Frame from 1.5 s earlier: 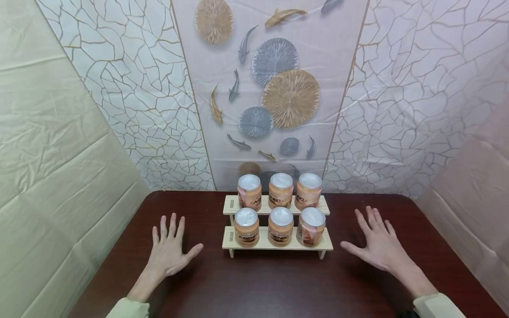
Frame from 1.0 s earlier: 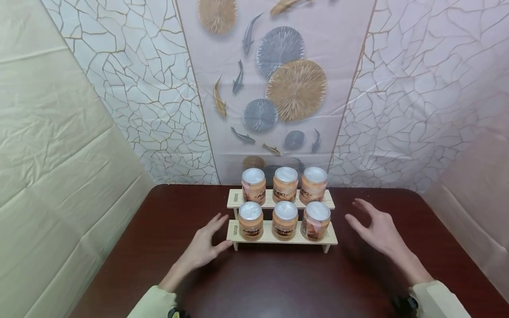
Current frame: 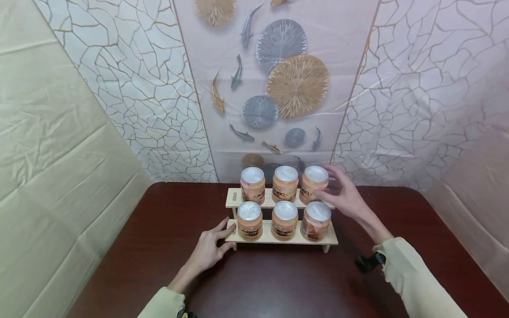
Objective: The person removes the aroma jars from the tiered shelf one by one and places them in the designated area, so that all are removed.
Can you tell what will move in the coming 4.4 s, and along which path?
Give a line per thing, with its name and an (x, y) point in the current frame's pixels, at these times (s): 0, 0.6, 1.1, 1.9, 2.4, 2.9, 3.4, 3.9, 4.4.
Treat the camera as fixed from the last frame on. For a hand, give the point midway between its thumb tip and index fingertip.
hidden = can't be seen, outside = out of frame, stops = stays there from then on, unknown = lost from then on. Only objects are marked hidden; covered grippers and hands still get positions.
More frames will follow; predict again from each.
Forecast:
orange aroma jar with white lid: (314, 184) (315, 183) (331, 180) (356, 195) (359, 208) (356, 217) (355, 220) stops
right hand: (321, 178) (322, 178) (339, 175) (364, 190) (367, 203) (365, 211) (364, 213) (363, 200) (316, 179)

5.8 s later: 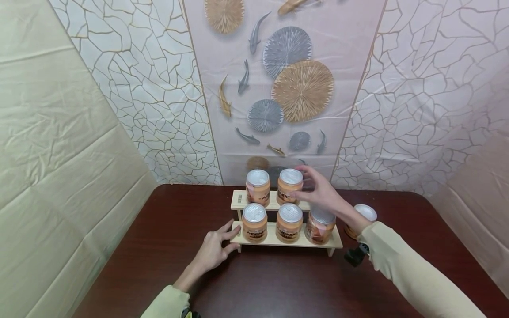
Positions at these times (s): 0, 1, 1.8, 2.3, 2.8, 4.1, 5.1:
orange aroma jar with white lid: (290, 186) (314, 177) (352, 180) (375, 184) (392, 191) (388, 220) (385, 225)
right hand: (297, 181) (321, 170) (361, 172) (384, 177) (402, 186) (397, 213) (394, 219)

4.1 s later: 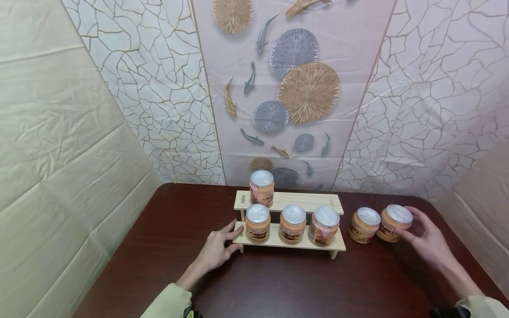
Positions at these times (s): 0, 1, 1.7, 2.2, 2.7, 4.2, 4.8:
right hand: (402, 217) (398, 223) (406, 208) (372, 194) (328, 188) (271, 182) (266, 182)

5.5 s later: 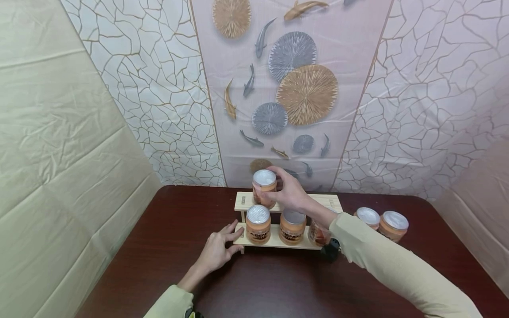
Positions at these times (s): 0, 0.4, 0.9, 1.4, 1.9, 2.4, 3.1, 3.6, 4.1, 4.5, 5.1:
orange aroma jar with white lid: (265, 187) (275, 179) (294, 175) (321, 171) (348, 175) (376, 178) (403, 186) (420, 197) (428, 208) (433, 214) (422, 226)
right hand: (270, 180) (280, 173) (299, 167) (325, 163) (354, 166) (383, 170) (410, 176) (425, 187) (438, 199) (443, 205) (431, 218)

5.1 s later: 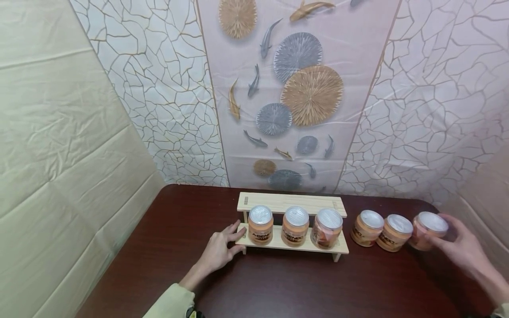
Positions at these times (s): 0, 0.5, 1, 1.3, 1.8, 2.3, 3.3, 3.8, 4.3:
right hand: (437, 223) (434, 228) (431, 228) (430, 229) (444, 218) (373, 224) (334, 227) (333, 226) (339, 224)

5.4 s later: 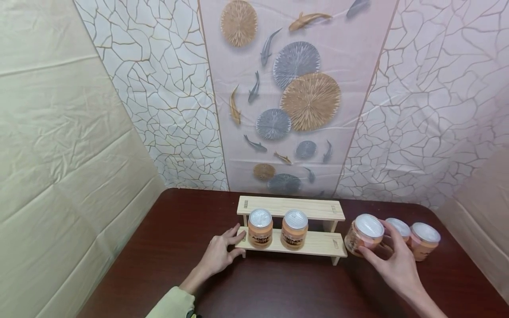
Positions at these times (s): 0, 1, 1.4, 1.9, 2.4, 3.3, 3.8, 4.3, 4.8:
orange aroma jar with white lid: (364, 236) (376, 250) stops
right hand: (373, 233) (386, 248) (386, 252) (385, 253) (385, 248) (324, 233) (307, 229) (303, 227) (301, 225)

